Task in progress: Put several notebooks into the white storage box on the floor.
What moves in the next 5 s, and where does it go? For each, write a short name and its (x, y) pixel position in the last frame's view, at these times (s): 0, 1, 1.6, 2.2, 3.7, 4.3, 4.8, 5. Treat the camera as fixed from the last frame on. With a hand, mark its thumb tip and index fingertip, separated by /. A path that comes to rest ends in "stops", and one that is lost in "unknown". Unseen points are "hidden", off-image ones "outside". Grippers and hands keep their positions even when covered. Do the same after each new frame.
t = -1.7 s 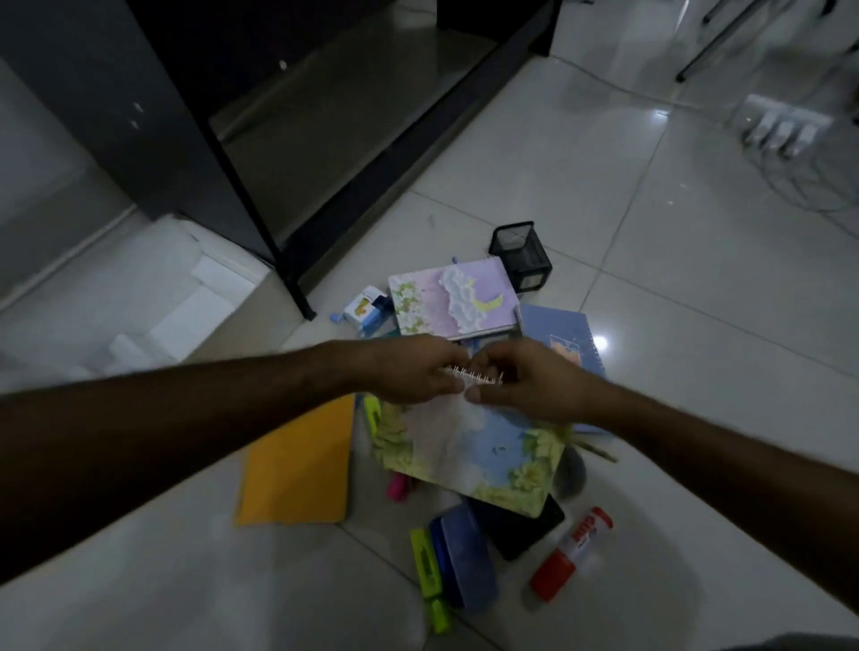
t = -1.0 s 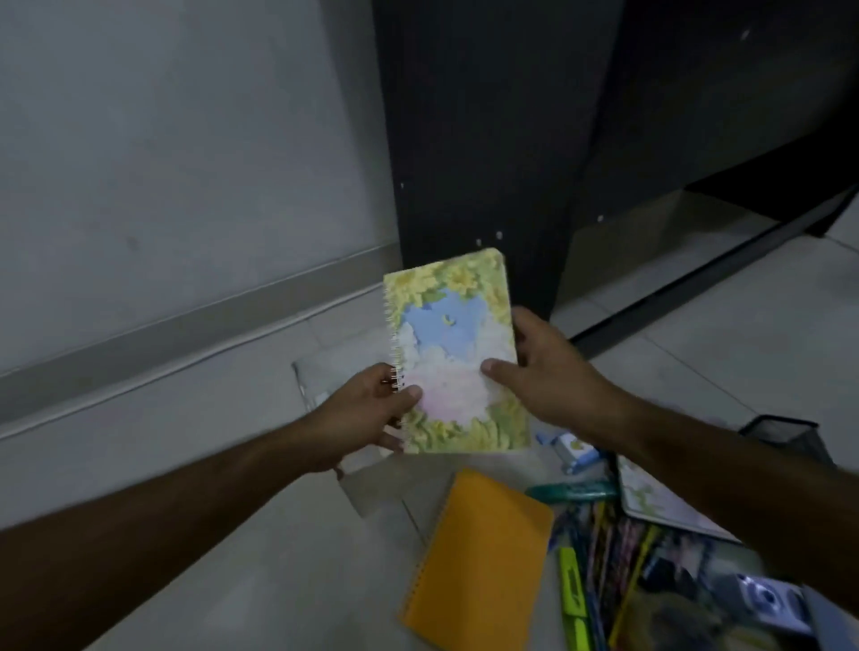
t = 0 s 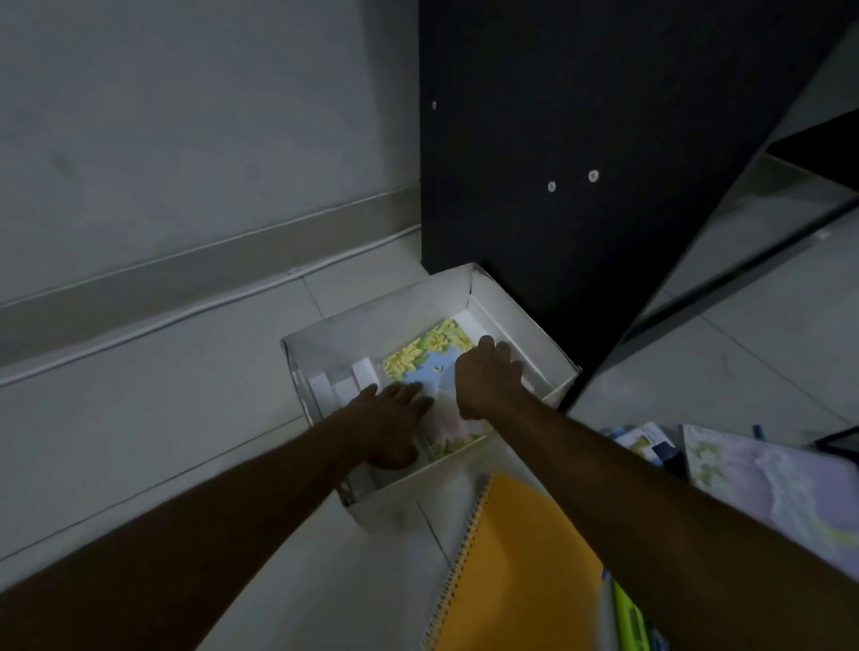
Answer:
purple moon spiral notebook: (785, 499) (785, 499) (775, 510) (801, 518) (431, 392) (424, 380) stops
left hand: (414, 449)/(429, 391) (539, 398)/(526, 406) (773, 497)/(765, 438) (807, 466)/(777, 459) (420, 438)/(427, 395) (450, 424)/(433, 405) (819, 541)/(783, 526) outside
right hand: (464, 402)/(474, 358) (550, 395)/(544, 398) (754, 522)/(772, 473) outside (464, 409)/(464, 376) (433, 410)/(442, 385) outside outside

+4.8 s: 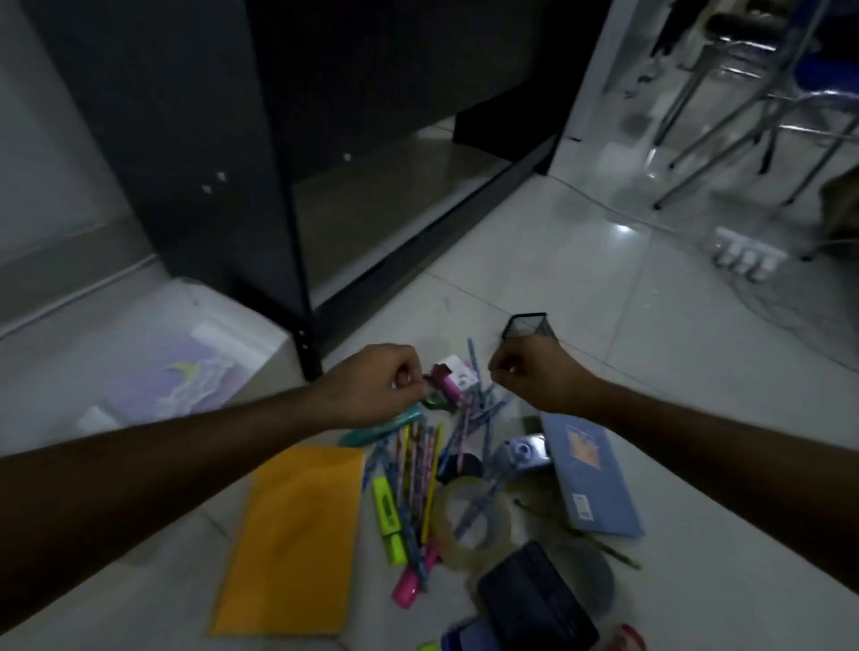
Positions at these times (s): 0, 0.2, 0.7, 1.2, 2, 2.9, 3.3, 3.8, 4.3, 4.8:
blue bear-cover spiral notebook: (588, 472) (588, 472) (588, 459) (588, 370) (123, 331) (145, 400) (157, 401) (83, 439) stops
orange spiral notebook: (293, 540) (293, 540) (293, 540) (293, 540) (293, 540) (293, 540) (293, 540) (285, 540) (285, 544) (267, 402)
left hand: (427, 386)/(413, 386) (535, 402)/(521, 401) (575, 471)/(560, 454) (595, 397)/(554, 390) (113, 345)/(138, 328) (195, 441)/(199, 387) (203, 443)/(199, 398) (240, 385)/(219, 395) (264, 549)/(229, 517) (219, 436)/(242, 387)
right hand: (498, 373)/(498, 378) (570, 402)/(579, 395) (574, 454)/(601, 464) (611, 357)/(612, 358) (211, 350)/(214, 308) (218, 408)/(230, 384) (206, 371)/(210, 372) (295, 518)/(346, 473) (303, 533)/(342, 509) (290, 392)/(308, 355)

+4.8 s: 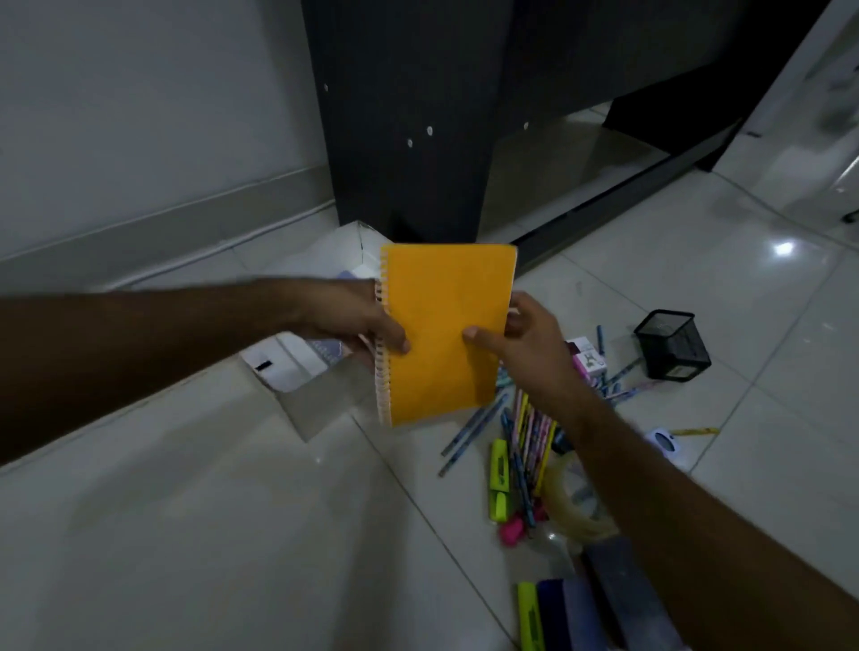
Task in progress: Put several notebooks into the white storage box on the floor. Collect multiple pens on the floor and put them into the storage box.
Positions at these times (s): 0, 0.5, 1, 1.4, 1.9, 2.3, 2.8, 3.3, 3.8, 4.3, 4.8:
orange spiral notebook: (446, 332) (365, 247) (353, 312) (346, 319) (348, 309) stops
small bunch of blue, pink and yellow pencils: (523, 432) (523, 432) (523, 432) (523, 432) (523, 432) (523, 432) (525, 428) (532, 416) (539, 424) (538, 417) (403, 352)
bunch of pink, yellow and blue pencils: (542, 446) (542, 446) (542, 446) (542, 446) (542, 446) (542, 446) (543, 436) (573, 422) (604, 435) (608, 434) (516, 375)
left hand: (411, 347)/(423, 316) (321, 263)/(327, 250) (320, 347)/(343, 306) (325, 359)/(352, 324) (387, 316)/(383, 324) (496, 401)/(486, 394) (536, 436)/(525, 406) (543, 437)/(523, 403) (543, 422)/(535, 398) (534, 379)/(546, 374) (428, 308)/(433, 281)
right hand: (468, 326)/(482, 300) (407, 201)/(398, 226) (380, 295)/(390, 283) (376, 322)/(385, 297) (424, 318)/(426, 317) (545, 403)/(561, 392) (530, 420)/(554, 425) (577, 367)/(578, 386) (605, 366)/(612, 385) (603, 370)/(605, 383) (495, 313)/(486, 314)

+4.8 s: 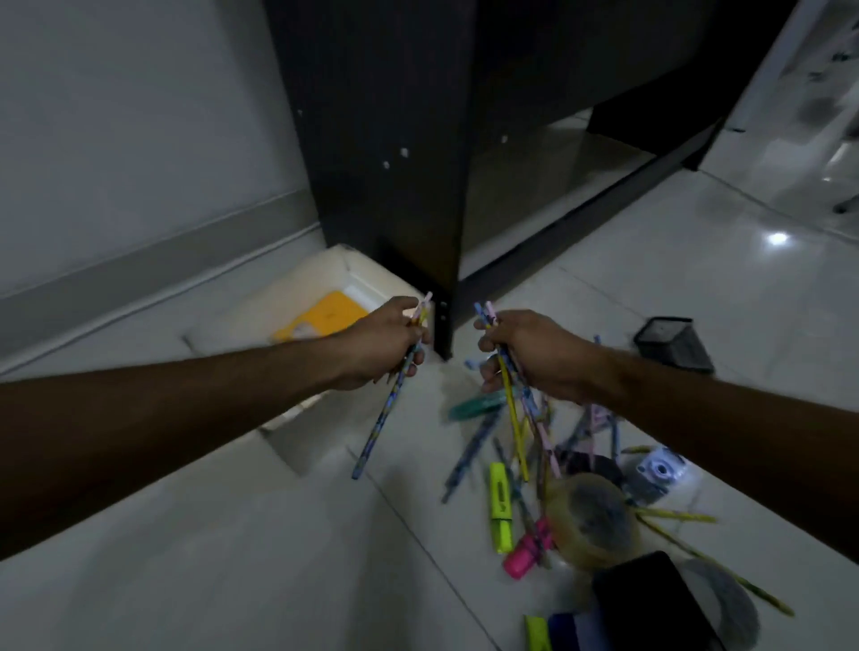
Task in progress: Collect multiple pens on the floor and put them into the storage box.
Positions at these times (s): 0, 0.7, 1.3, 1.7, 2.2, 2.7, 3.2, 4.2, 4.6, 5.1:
small bunch of blue, pink and yellow pencils: (396, 378) (227, 311) (251, 326) (257, 339) (268, 365) (279, 391) stops
bunch of pink, yellow and blue pencils: (515, 396) (268, 335) (286, 398) stops
pair of blue patterned pencils: (471, 454) (471, 454) (471, 454) (471, 454) (471, 454) (471, 454) (471, 454) (480, 445) (485, 445) (480, 430)
left hand: (419, 331)/(423, 303) (212, 276)/(208, 258) (237, 293)/(238, 284) (253, 312)/(259, 316) unknown
right hand: (488, 334)/(479, 335) (250, 287)/(251, 307) (261, 322)/(262, 349) (275, 364)/(281, 376) (296, 384)/(297, 373) (327, 365)/(324, 361) (399, 338)/(399, 344) (517, 444)/(536, 414) (521, 447)/(543, 428) (533, 454)/(545, 439)

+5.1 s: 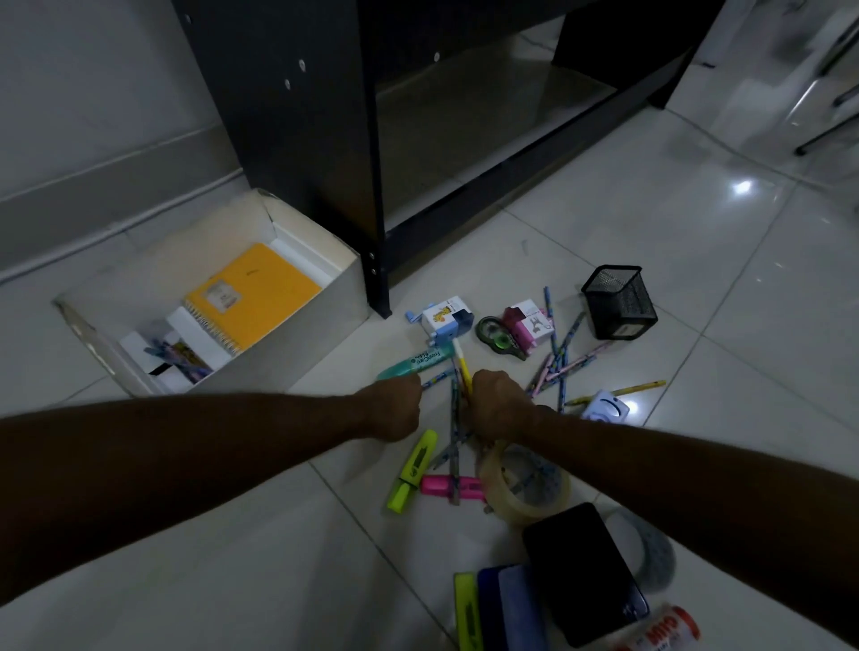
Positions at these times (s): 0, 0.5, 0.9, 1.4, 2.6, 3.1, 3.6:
pair of blue patterned pencils: (413, 389) (391, 382) (350, 352) (180, 256) (128, 325) (148, 334) (186, 363)
bunch with yellow pen and pink pencils: (472, 392) (461, 404) (460, 365) (276, 257) (172, 352) (183, 363) (183, 363)
left hand: (414, 401)/(409, 394) (405, 379)/(396, 393) (369, 344)/(366, 355) (195, 238)/(214, 251) (149, 317)/(143, 324) (168, 334)/(163, 334) (200, 321)/(184, 322)
right hand: (467, 411)/(481, 395) (450, 403)/(463, 426) (459, 372)/(465, 376) (287, 269)/(288, 275) (203, 349)/(182, 320) (208, 322)/(197, 301) (243, 297)/(227, 294)

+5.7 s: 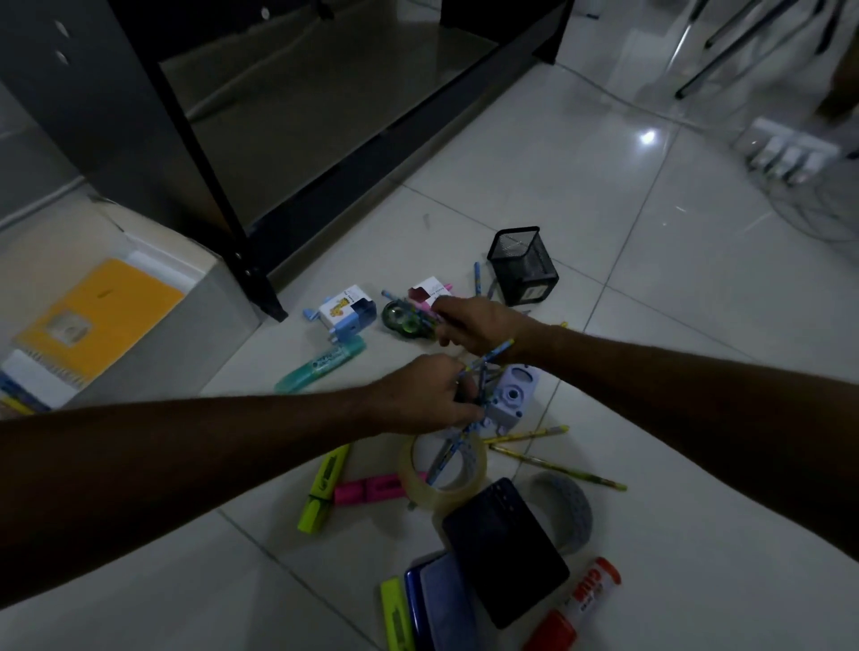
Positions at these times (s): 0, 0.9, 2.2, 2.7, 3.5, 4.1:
pair of blue pencils: (463, 383) (280, 296) outside outside hidden hidden
bunch of blue, green and pink pencils: (432, 319) (355, 233) outside outside outside hidden
left hand: (484, 411)/(464, 409) (298, 280)/(314, 288) outside outside (66, 311)/(49, 302) (450, 309)/(441, 310)
right hand: (438, 328)/(443, 334) (367, 217)/(362, 220) outside (12, 383)/(49, 377) (80, 311)/(59, 314) (521, 306)/(528, 308)

